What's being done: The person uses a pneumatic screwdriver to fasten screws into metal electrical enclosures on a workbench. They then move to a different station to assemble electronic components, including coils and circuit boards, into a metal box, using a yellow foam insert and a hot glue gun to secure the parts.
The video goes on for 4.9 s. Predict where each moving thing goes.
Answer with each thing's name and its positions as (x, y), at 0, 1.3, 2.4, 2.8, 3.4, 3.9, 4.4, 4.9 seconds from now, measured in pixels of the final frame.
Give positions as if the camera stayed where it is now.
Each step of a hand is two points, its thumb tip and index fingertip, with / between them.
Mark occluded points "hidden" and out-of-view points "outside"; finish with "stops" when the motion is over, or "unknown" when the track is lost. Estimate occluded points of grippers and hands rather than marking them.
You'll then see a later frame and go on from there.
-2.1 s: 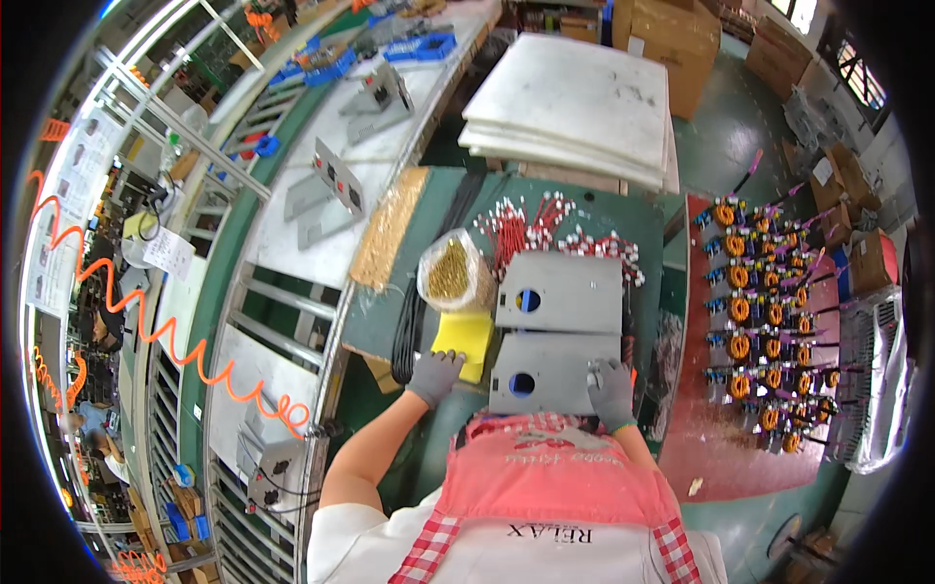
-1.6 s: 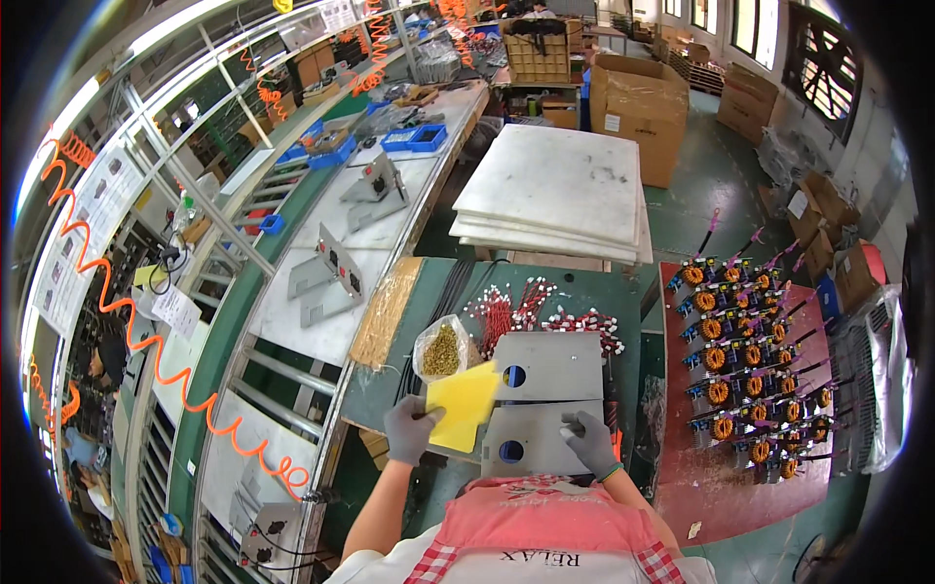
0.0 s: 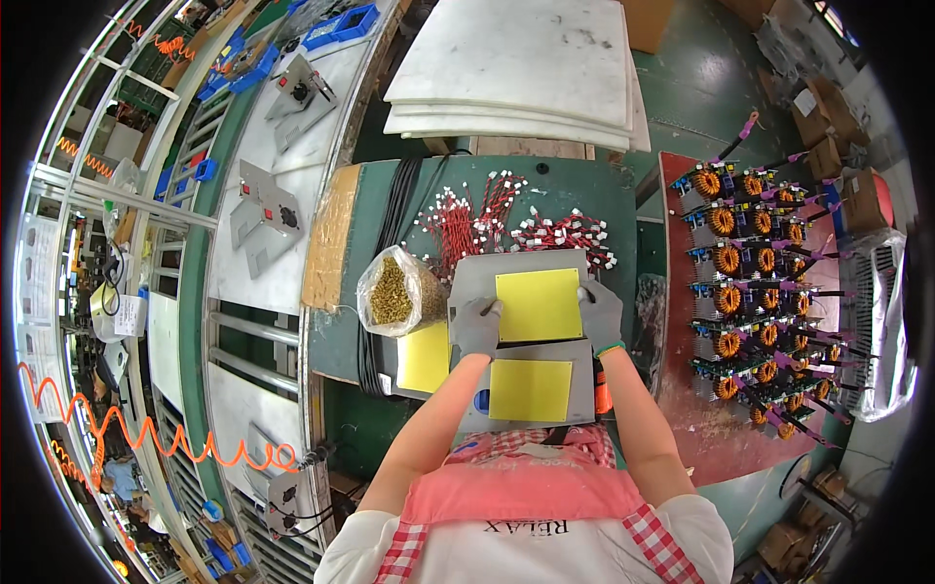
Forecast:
circuit board with copper coil and cable: (735, 388) (735, 388) (735, 388) (735, 388) (735, 388) (740, 393) (701, 484) (588, 466)
left hand: (496, 305)/(490, 300) (494, 300)/(488, 295) (503, 379)/(498, 372) (502, 377)/(496, 370) (487, 375)/(488, 370) (468, 410)/(473, 404) (643, 482)/(650, 460) (537, 447)/(557, 443)
right hand: (581, 292)/(581, 286) (583, 287)/(583, 280) (586, 366)/(588, 359) (585, 362)/(588, 354) (626, 374)/(625, 365) (779, 404)/(800, 389) (737, 469)/(726, 459) (619, 477)/(625, 408)

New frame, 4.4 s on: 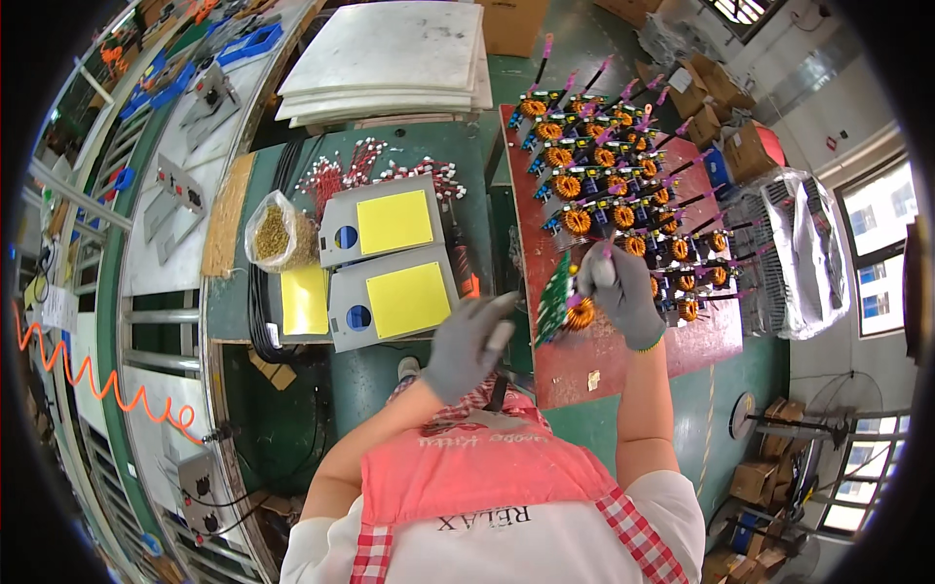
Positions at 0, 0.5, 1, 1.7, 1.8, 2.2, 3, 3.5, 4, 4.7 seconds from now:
circuit board with copper coil and cable: (570, 299) (440, 306) (388, 228) (392, 218) stops
circuit board with copper coil and cable: (691, 310) (691, 310) (691, 310) (691, 310) (691, 310) (691, 310) (691, 310) (692, 321) (560, 324) (491, 329)
left hand: (509, 324)/(509, 300) (375, 269)/(397, 274) (334, 243)/(339, 240) (363, 241)/(361, 254) (367, 226)/(358, 234) (374, 219)/(363, 228) (324, 228)/(325, 226) (358, 271)/(359, 267) (619, 334)/(619, 281) (430, 301)/(454, 294)
right hand: (595, 260)/(590, 274) (483, 325)/(480, 279) (425, 260)/(428, 212) (425, 244)/(427, 188) (423, 245)/(444, 192) (417, 247)/(433, 209) (589, 282)/(602, 270) (736, 290)/(717, 300) (670, 258)/(660, 284) (520, 355)/(493, 299)

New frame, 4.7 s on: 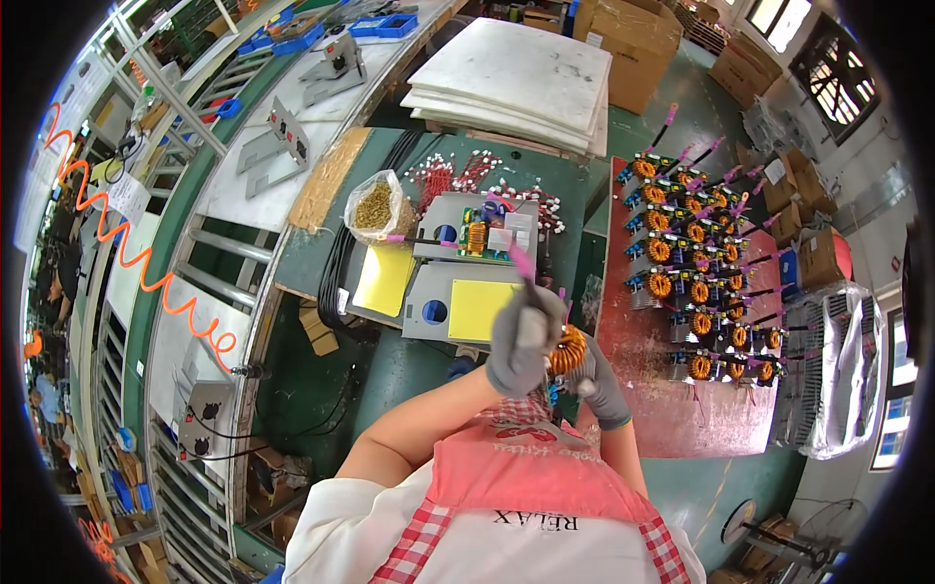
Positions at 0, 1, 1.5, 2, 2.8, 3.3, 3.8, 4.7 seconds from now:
circuit board with copper coil and cable: (565, 358) (486, 315) stops
orange and black power screwdriver: (562, 302) (562, 302) (562, 302) (562, 302) (562, 302) (562, 302) (588, 328) (613, 273)
left hand: (533, 313)/(551, 315) (433, 330)/(436, 346) (459, 302)/(449, 306) (459, 302)/(448, 307) (377, 222)/(376, 215) (394, 229)/(393, 214) (391, 225)/(390, 219) (386, 208)/(390, 205)
right hand: (584, 389)/(569, 333) (503, 348)/(514, 292) (504, 348)/(522, 311) (503, 348)/(520, 312) (531, 379)/(524, 380) (538, 364)/(535, 356) (614, 347)/(630, 341) (597, 259)/(619, 258)

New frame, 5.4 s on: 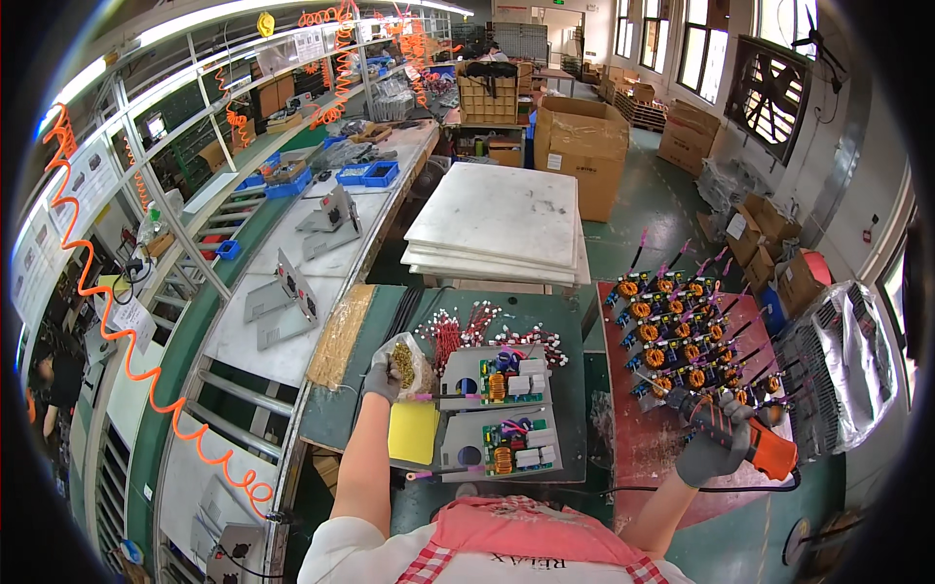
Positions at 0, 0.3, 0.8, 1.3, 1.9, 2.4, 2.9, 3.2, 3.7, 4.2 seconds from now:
orange and black power screwdriver: (730, 432) (720, 425) (658, 440) (646, 452) (613, 432) (576, 410) (533, 404) (525, 396) (518, 391) (500, 395)
left hand: (380, 351)/(389, 351) (414, 363)/(420, 363) (510, 430)/(519, 430) (500, 455)/(511, 460) (484, 438)/(493, 442) (471, 432)/(481, 436) (444, 448)/(455, 445) (484, 441)/(480, 441) (502, 439)/(487, 438) (502, 438)/(486, 438)
right hand: (741, 429)/(743, 412) (738, 422)/(739, 401) (651, 443)/(671, 403) (636, 453)/(648, 417) (606, 434)/(620, 395) (579, 410)/(588, 375) (530, 401)/(542, 376) (514, 398)/(529, 376) (512, 393)/(522, 372) (483, 409)/(484, 394)

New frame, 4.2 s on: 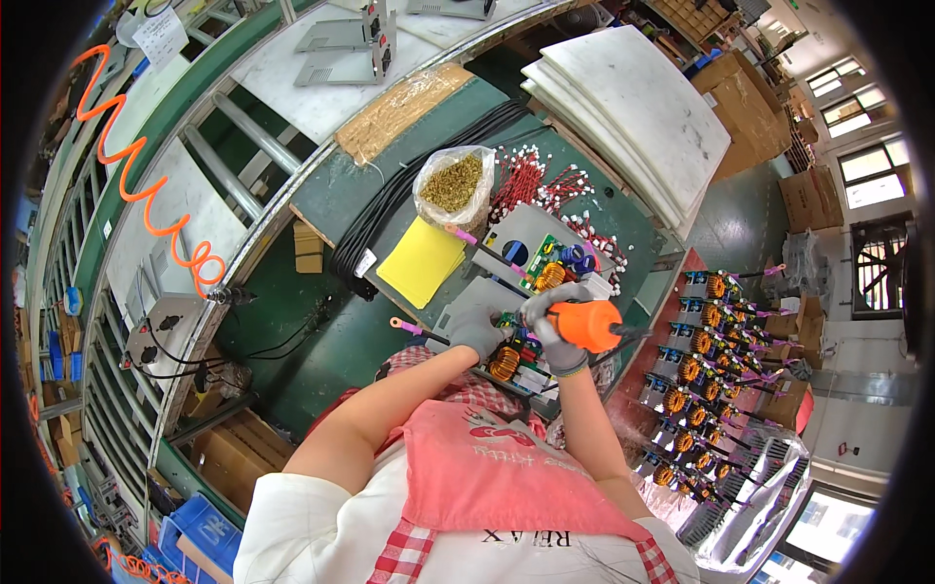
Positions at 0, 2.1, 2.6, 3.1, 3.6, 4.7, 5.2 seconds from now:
orange and black power screwdriver: (574, 323) (642, 531) (638, 519) (638, 497) (625, 453) (627, 478) (613, 495)
left hand: (512, 331)/(494, 316) (532, 403)/(530, 420) (528, 390)/(533, 400) (534, 410)/(535, 415) (523, 379)/(521, 376) (498, 385)/(507, 389) (484, 380)/(488, 394)
right hand: (533, 310)/(549, 297) (630, 533)/(660, 513) (632, 516)/(661, 499) (625, 481)/(656, 478) (612, 438)/(638, 427) (597, 473)/(627, 449) (595, 499)/(633, 468)

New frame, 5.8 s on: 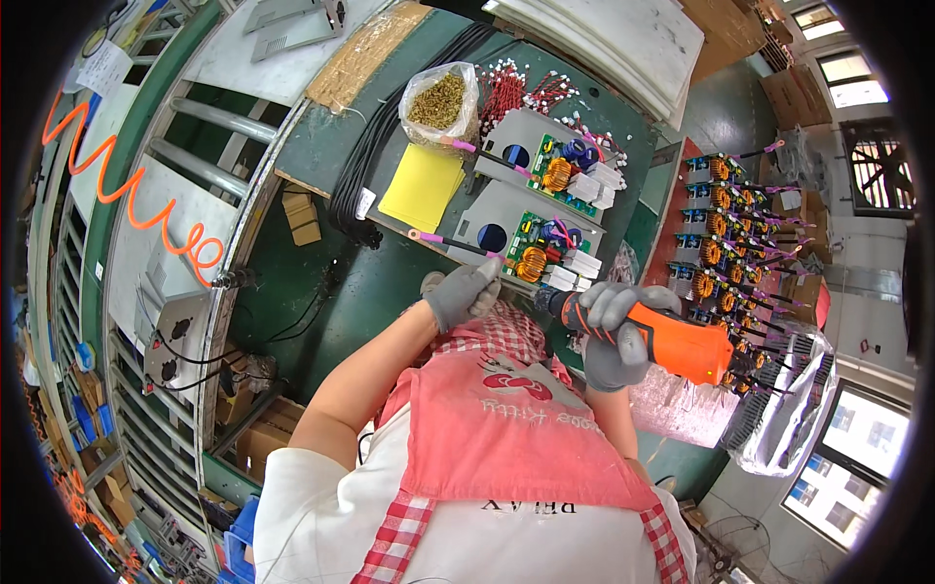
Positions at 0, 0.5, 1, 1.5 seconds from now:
orange and black power screwdriver: (643, 331) (629, 317) (601, 300) (593, 301)
left hand: (496, 265)/(493, 288) (488, 258)/(497, 272) (485, 270)/(484, 285) (456, 252)/(464, 258)
right hand: (617, 331)/(655, 290) (616, 327)/(647, 279) (577, 293)/(607, 261) (565, 279)/(597, 268)

